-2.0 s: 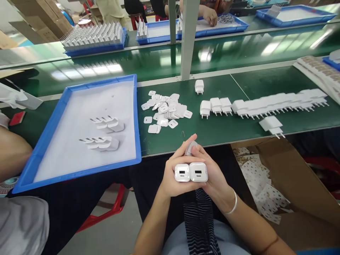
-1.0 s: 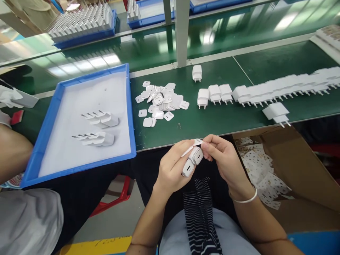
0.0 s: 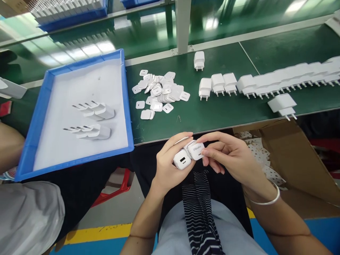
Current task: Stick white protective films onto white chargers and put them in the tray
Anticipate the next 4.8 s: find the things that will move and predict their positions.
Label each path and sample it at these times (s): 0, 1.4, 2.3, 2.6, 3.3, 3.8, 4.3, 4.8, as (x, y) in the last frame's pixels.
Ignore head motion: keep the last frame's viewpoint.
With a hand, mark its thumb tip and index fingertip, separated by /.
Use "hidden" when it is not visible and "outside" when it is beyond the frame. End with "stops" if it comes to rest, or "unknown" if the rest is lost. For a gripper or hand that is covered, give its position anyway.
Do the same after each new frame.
white charger: (182, 159) (184, 161) (182, 168) (180, 163) (184, 164) stops
white charger: (193, 149) (194, 151) (199, 164) (195, 156) (191, 154) (194, 150) stops
white protective film: (198, 150) (197, 152) (199, 162) (196, 156) (195, 151) (194, 148) stops
white protective film: hidden hidden (189, 146) (190, 142) (197, 149) (186, 160) stops
left hand: (196, 154)/(195, 140) (196, 157)/(197, 142) (205, 174)/(203, 155) (200, 163)/(199, 148) (189, 156)/(193, 148) (197, 157)/(194, 143) stops
right hand: (200, 149)/(196, 144) (199, 150)/(195, 144) (191, 140)/(194, 139) (195, 139)/(194, 142) (203, 149)/(212, 157) (191, 164)/(196, 173) (190, 167)/(196, 173) (191, 164)/(196, 172)

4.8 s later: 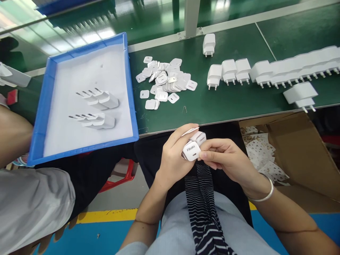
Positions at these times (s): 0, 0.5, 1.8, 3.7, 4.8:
white charger: (188, 152) (190, 151) (185, 152) hidden (90, 77)
white charger: (199, 139) (199, 139) (200, 143) hidden (102, 76)
white charger: (301, 95) (301, 95) (301, 95) (286, 94) (250, 104)
white charger: (209, 43) (209, 43) (209, 43) (209, 43) (229, 101)
right hand: (196, 154)/(202, 162) (195, 155)/(210, 164) (199, 160)/(191, 146) (282, 97)/(295, 87) (258, 109)/(258, 92)

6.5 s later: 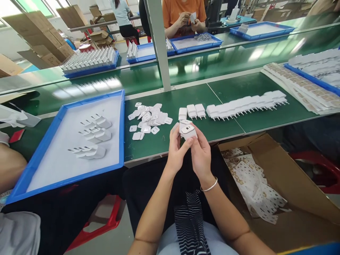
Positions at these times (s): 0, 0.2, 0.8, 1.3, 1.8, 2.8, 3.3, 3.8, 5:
white charger: (189, 132) (178, 137) (176, 150) (174, 176) (175, 177) (175, 175) (173, 174) (174, 175) (176, 177)
white charger: (184, 125) (180, 126) (188, 141) (190, 172) (190, 173) (183, 163) (185, 168) (186, 169) (188, 170)
white protective film: hidden hidden hidden (181, 156) (189, 152) (190, 163) (191, 166) (188, 169) (190, 170)
left hand: (193, 136)/(186, 124) (197, 138)/(190, 128) (194, 151)/(190, 132) (192, 184)/(193, 165) (193, 187)/(193, 168) (188, 173)/(187, 156) (193, 180)/(190, 160) (192, 181)/(190, 163) (191, 180)/(192, 163)
right hand: (191, 137)/(191, 125) (183, 142)/(186, 127) (188, 156)/(203, 149) (183, 157)/(183, 156) (193, 150)/(190, 152) (194, 162)/(197, 163) (195, 165)/(189, 156) (192, 169)/(186, 159) (191, 173)/(200, 159)

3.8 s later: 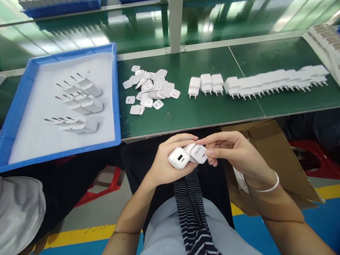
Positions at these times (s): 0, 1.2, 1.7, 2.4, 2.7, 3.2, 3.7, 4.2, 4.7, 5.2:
white charger: (179, 158) (181, 160) (178, 157) (183, 156) (174, 156) (174, 152) (179, 152) (183, 155) (184, 156) (185, 158)
white charger: (194, 152) (196, 153) (194, 152) (197, 151) (193, 162) (191, 160) (189, 141) hidden hidden hidden
white protective film: (199, 154) (200, 154) (195, 152) (199, 151) (194, 161) (191, 155) hidden hidden hidden hidden
white protective film: hidden hidden hidden (193, 138) (200, 150) (203, 154) (198, 141) (188, 156) stops
left hand: (199, 165)/(200, 146) (199, 164)/(202, 147) (202, 166)/(201, 148) (198, 164)/(198, 146) (195, 183)/(204, 160) (186, 176)/(201, 159) (195, 153)/(192, 137) (202, 159)/(200, 147) (201, 160)/(201, 148) (200, 160)/(201, 151)
right hand: (204, 154)/(197, 142) (202, 158)/(212, 143) (199, 152)/(207, 144) (197, 138)/(200, 143) (199, 149)/(193, 145) (202, 152)/(199, 147) (203, 138)/(206, 143) (189, 152)/(196, 157) (189, 152)/(195, 157) (190, 155)/(198, 159)

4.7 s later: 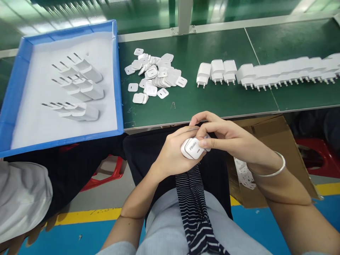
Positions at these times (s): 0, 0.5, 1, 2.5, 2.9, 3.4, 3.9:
left hand: (206, 153)/(207, 140) (205, 153)/(207, 144) (205, 153)/(208, 145) (209, 156)/(210, 145) (211, 158)/(213, 145) (213, 156)/(212, 138) (214, 154)/(211, 141)
right hand: (196, 144)/(202, 149) (197, 147)/(204, 151) (196, 148)/(205, 152) (196, 147)/(211, 149) (195, 147)/(212, 146) (197, 153)/(194, 136) (197, 161)/(194, 141)

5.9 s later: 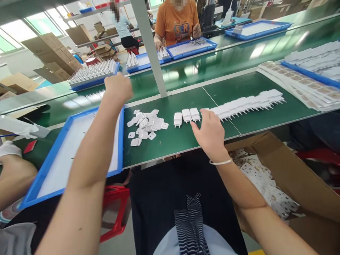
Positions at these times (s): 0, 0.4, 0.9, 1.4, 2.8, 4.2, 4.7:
white charger: (186, 115) (186, 113) (169, 152) (177, 161) (167, 171) (172, 175) (173, 177)
white charger: (195, 114) (191, 125) (185, 144) (188, 150) (182, 177) (188, 173) (189, 174)
left hand: (144, 86)/(137, 86) (173, 126)/(180, 134) (187, 160)/(176, 136) (194, 184)/(182, 145) (170, 188)/(179, 164) (195, 190)/(191, 164) (190, 183)/(190, 166)
right hand: (194, 121)/(198, 112) (185, 116)/(192, 105) (173, 160)/(190, 153) (177, 170)/(197, 156) (178, 166)/(179, 161) (188, 158)/(193, 159) (192, 161)/(191, 162)

